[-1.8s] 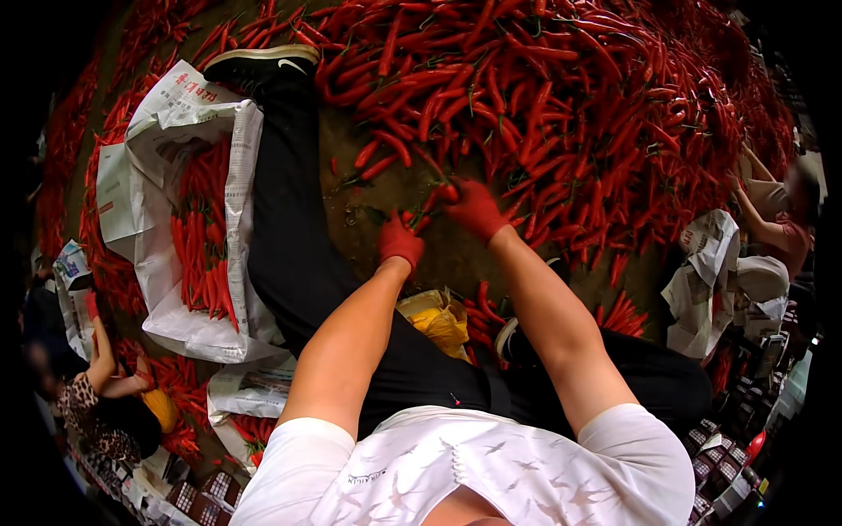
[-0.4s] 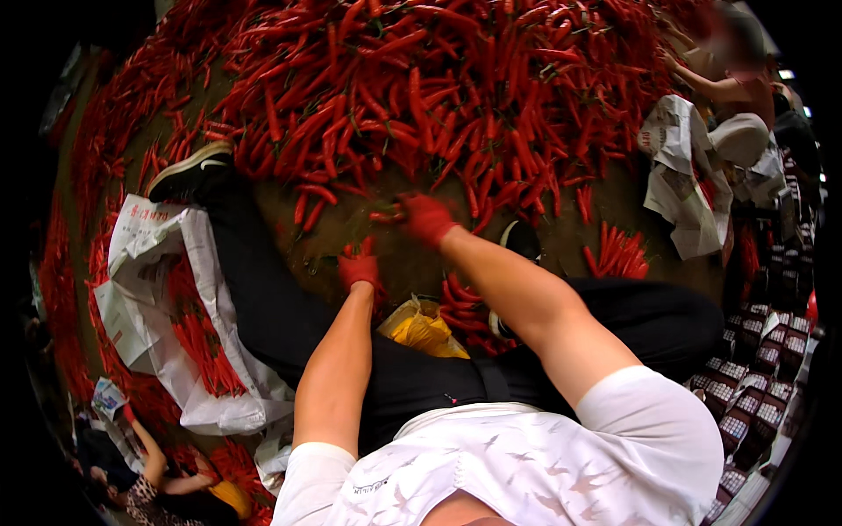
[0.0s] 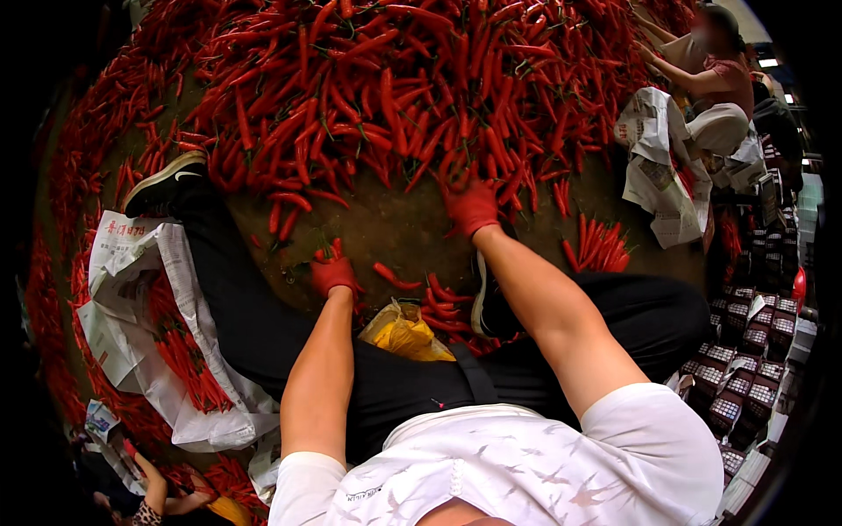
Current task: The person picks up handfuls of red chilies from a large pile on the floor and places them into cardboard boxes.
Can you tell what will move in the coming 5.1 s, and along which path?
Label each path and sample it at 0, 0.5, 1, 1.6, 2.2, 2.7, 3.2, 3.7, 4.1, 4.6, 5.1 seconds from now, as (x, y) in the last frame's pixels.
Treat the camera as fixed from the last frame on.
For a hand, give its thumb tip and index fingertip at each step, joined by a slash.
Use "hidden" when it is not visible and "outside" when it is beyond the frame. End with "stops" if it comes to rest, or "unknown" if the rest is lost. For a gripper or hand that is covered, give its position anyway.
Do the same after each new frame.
bunch of red chilies: (331, 256) (364, 265) (329, 264) (378, 258) (167, 344) (196, 393) (195, 386) (205, 373) (192, 378) (200, 396) (200, 396)
left hand: (334, 249)/(323, 247) (379, 261)/(365, 247) (336, 251)/(318, 246) (384, 244)/(392, 239) (220, 299)/(202, 274) (204, 378)/(196, 368) (196, 390)/(193, 396) (187, 356)/(178, 372) (167, 363)/(168, 381) (393, 286)/(397, 271) (430, 307)/(439, 294)
right hand: (447, 185)/(461, 178) (408, 236)/(414, 222) (416, 263)/(401, 247) (378, 234)/(373, 218) (198, 294)/(197, 299) (335, 171)/(334, 189) (508, 167)/(518, 169) (435, 196)/(442, 192) (412, 214)/(422, 210) (454, 269)/(445, 258) (460, 233)/(456, 228)

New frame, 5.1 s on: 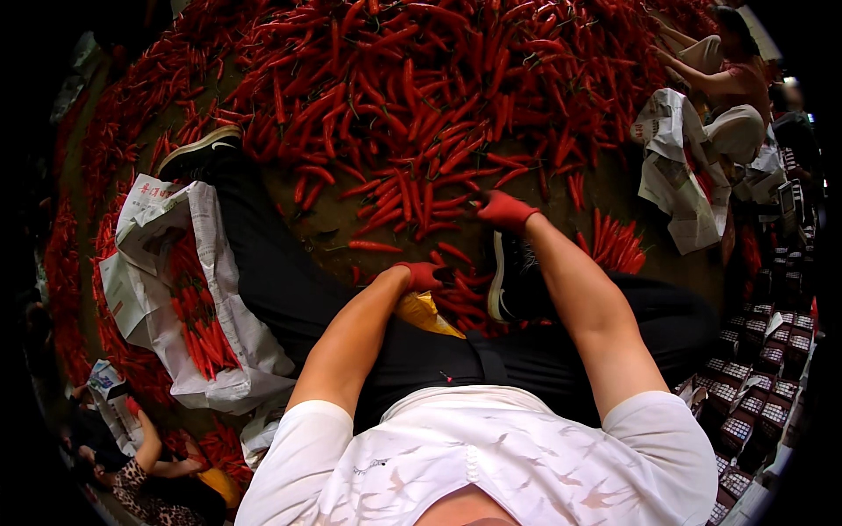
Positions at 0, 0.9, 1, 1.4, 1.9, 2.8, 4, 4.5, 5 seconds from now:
bunch of red chilies: hidden hidden hidden hidden hidden hidden (378, 222) (364, 235) (372, 232)
left hand: (440, 287)/(451, 277) (371, 234)/(360, 247) (352, 223)/(345, 228) (400, 226)/(410, 205) (386, 221)/(383, 200) (381, 220)/(386, 214) (391, 231)/(383, 207) (373, 242)/(358, 217) (382, 235)/(361, 212)
right hand: (471, 212)/(469, 209) (445, 266)/(440, 251) (452, 228)/(457, 215) (460, 225)/(473, 212) (412, 197)/(424, 188) (373, 213)/(366, 223) (621, 218)/(630, 236) (584, 136)/(582, 123) (496, 199)/(516, 196)

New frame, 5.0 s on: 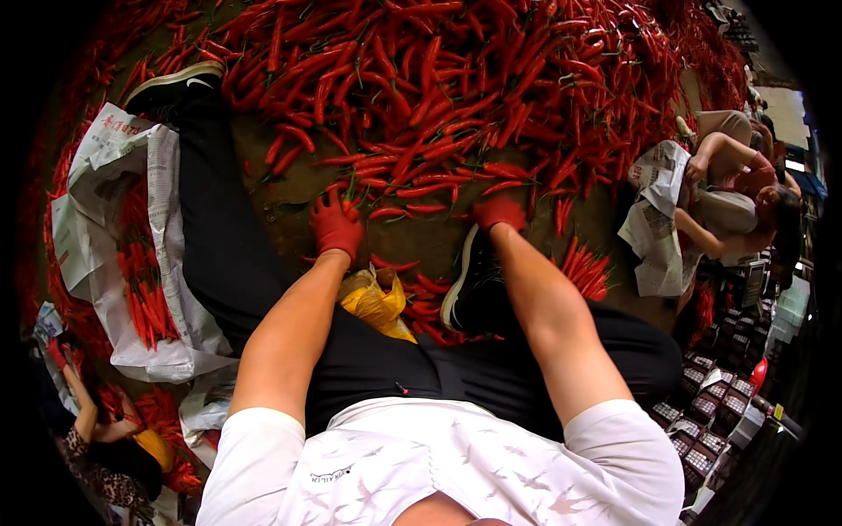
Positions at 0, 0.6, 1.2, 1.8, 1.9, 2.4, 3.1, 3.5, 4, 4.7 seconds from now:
bunch of red chilies: (343, 210) (347, 208) (347, 206) (342, 201) (339, 200) (340, 199) (333, 202) (344, 202) (343, 197) (365, 224)
left hand: (354, 215)/(337, 186) (357, 215)/(336, 187) (359, 215)/(337, 185) (354, 206)/(333, 183) (349, 207)/(331, 184) (352, 206)/(334, 180) (346, 207)/(324, 186) (353, 209)/(335, 184) (356, 204)/(334, 182) (365, 207)/(375, 210)
right hand: (480, 204)/(500, 205) (417, 205)/(418, 181) (420, 221)/(420, 203) (427, 171)/(432, 173) (410, 170)/(428, 167) (427, 192)/(434, 186) (401, 225)/(393, 207) (407, 196)/(403, 182) (405, 197)/(409, 197) (368, 187)/(384, 179)

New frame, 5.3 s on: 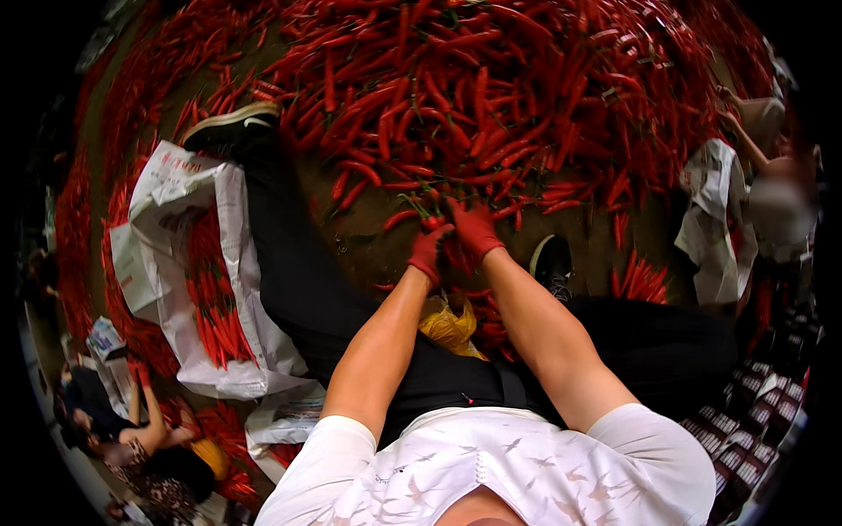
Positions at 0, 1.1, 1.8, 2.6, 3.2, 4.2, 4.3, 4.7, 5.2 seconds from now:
bunch of red chilies: (445, 237) (396, 253) (423, 230) (472, 248) (477, 237) (487, 247) (482, 252) (429, 218) (423, 207)
left hand: (450, 227)/(449, 219) (398, 241)/(399, 227) (429, 236)/(408, 203) (459, 236)/(474, 225) (491, 230)/(485, 204) (509, 248)/(476, 200) (504, 251)/(468, 203) (450, 241)/(413, 178) (444, 244)/(413, 179)
right hand: (449, 198)/(461, 186) (387, 220)/(398, 210) (437, 206)/(447, 213) (450, 226)/(462, 210) (493, 209)/(479, 211) (515, 225)/(493, 215) (509, 226)/(487, 218) (454, 208)/(444, 199) (447, 246)/(431, 186)

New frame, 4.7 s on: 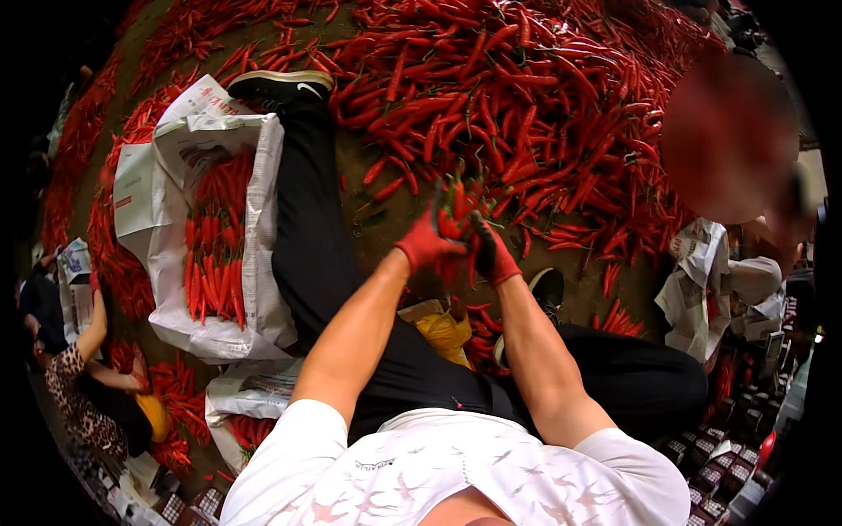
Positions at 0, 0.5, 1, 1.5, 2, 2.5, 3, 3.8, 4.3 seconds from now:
bunch of red chilies: (455, 224) (452, 213) (450, 214) (290, 168) (197, 184) (204, 180) (201, 171) (212, 177) (212, 177)
left hand: (464, 251)/(443, 186) (457, 252)/(443, 187) (455, 240)/(444, 192) (338, 195)/(332, 169) (201, 185)/(201, 173) (207, 147)/(222, 140) (194, 168)/(214, 168) (465, 313)/(464, 279) (467, 325)/(477, 314)
right hand: (471, 223)/(461, 214) (460, 255)/(457, 199) (444, 244)/(448, 195) (306, 195)/(291, 149) (188, 201)/(174, 176) (497, 173)/(504, 176) (621, 241)/(614, 246) (511, 224)/(535, 232) (504, 263)/(504, 263)

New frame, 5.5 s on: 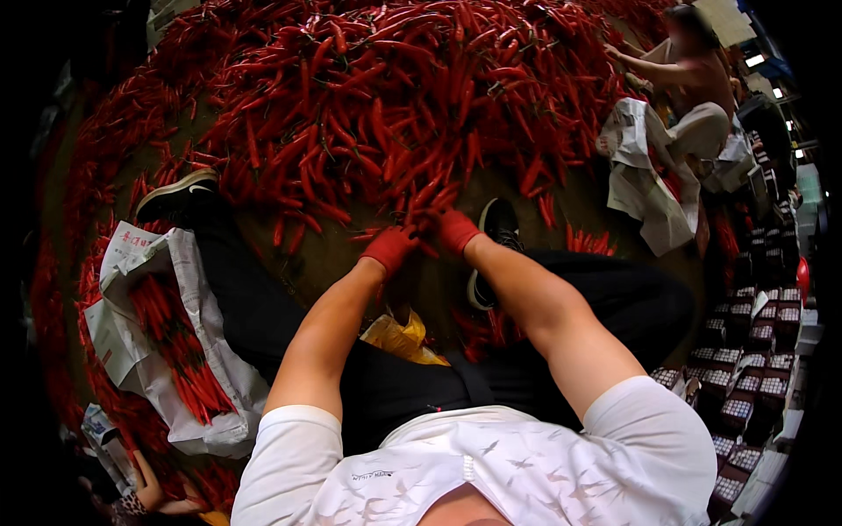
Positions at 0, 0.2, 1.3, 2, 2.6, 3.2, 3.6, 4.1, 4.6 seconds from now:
bunch of red chilies: hidden hidden (354, 256) (351, 261) (368, 287) (375, 264) (345, 265) (355, 263) (357, 264)
left hand: (397, 253)/(417, 236) (382, 244)/(385, 220) (369, 259)/(356, 242) (359, 260)/(347, 244) (360, 269)/(360, 271) (391, 264)/(359, 241) (362, 271)/(329, 260) (364, 267)/(335, 260) (369, 269)/(337, 260)
right hand: (429, 225)/(426, 206) (415, 241)/(408, 221) (406, 234)/(421, 217) (411, 262)/(407, 246) (360, 255)/(363, 235) (405, 219)/(420, 215) (411, 232)/(423, 204) (427, 242)/(439, 224) (432, 260)/(449, 243)

